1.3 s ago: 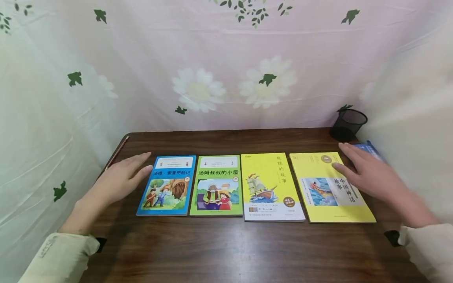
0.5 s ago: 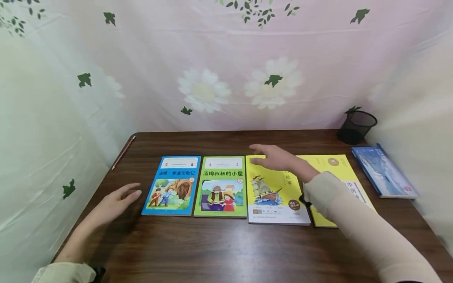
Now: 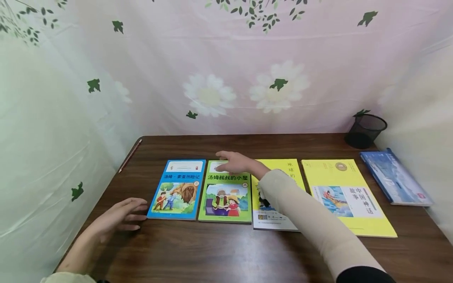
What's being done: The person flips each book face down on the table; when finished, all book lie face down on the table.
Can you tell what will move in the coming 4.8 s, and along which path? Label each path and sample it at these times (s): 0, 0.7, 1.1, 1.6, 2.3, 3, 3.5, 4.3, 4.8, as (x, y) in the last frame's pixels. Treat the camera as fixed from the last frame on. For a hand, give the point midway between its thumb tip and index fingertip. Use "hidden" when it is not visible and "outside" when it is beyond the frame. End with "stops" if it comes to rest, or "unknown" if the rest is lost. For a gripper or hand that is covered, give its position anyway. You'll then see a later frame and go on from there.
left hand: (144, 202) (142, 209) (141, 210) (141, 211) (138, 211) (138, 211) (145, 206) (142, 199) (142, 195)
right hand: (219, 161) (205, 165) (207, 166) (206, 166) (200, 165) (200, 166) (201, 166) (198, 163) (184, 163)

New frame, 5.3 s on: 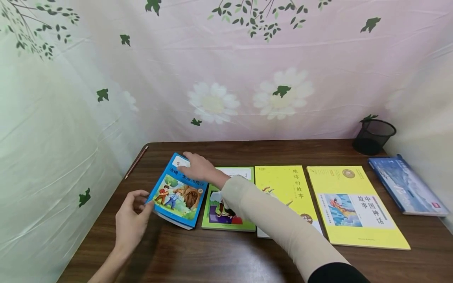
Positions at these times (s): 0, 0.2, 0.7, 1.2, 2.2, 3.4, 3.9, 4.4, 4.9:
blue illustrated paperback book: (179, 191) (179, 191) (178, 191) (181, 192) (185, 193) stops
left hand: (150, 201) (150, 200) (153, 202) (159, 206) (167, 208) (172, 208) (156, 200) (163, 208) (165, 209)
right hand: (182, 160) (181, 159) (178, 156) (180, 151) (184, 149) (189, 147) (191, 147) stops

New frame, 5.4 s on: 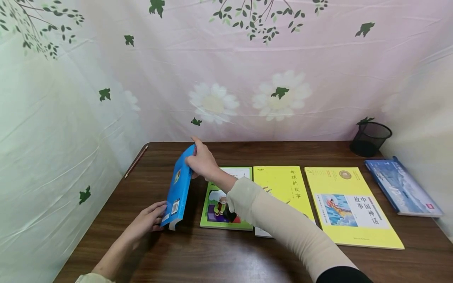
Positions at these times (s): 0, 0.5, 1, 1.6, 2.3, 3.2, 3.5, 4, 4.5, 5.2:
blue illustrated paperback book: (180, 185) (177, 183) (178, 183) (177, 187) (175, 187) (175, 188) (176, 187) (176, 190) (177, 193) (176, 194)
left hand: (167, 206) (166, 205) (164, 208) (157, 206) (153, 203) stops
right hand: (191, 147) (189, 146) (191, 145) (195, 148) (196, 148) (194, 148) (195, 147) (196, 150) (198, 153) (200, 155)

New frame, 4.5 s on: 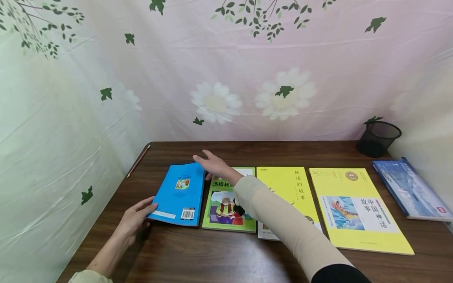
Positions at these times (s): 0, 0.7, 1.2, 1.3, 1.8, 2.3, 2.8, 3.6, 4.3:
left hand: (156, 203) (155, 203) (153, 203) (153, 204) (151, 204) (151, 203) (150, 205) (148, 212) (148, 211)

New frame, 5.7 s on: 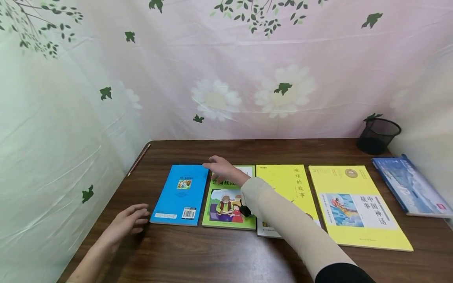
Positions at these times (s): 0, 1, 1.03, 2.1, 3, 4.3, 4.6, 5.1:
left hand: (148, 209) (192, 207) (193, 207) (201, 213) (198, 212) (201, 210) (202, 207) (205, 206)
right hand: (208, 162) (246, 167) (246, 168) stops

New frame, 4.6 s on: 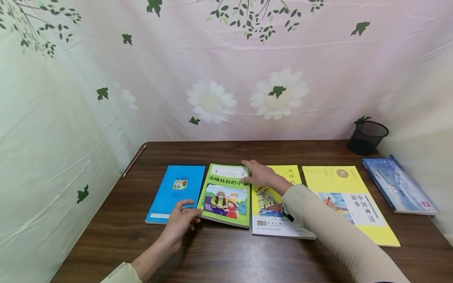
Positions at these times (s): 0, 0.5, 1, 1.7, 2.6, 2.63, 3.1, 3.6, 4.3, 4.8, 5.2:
left hand: (199, 207) (202, 206) (198, 200) (197, 197) (200, 195) (200, 195) (203, 196) (207, 197) (213, 198) (214, 201) (218, 206)

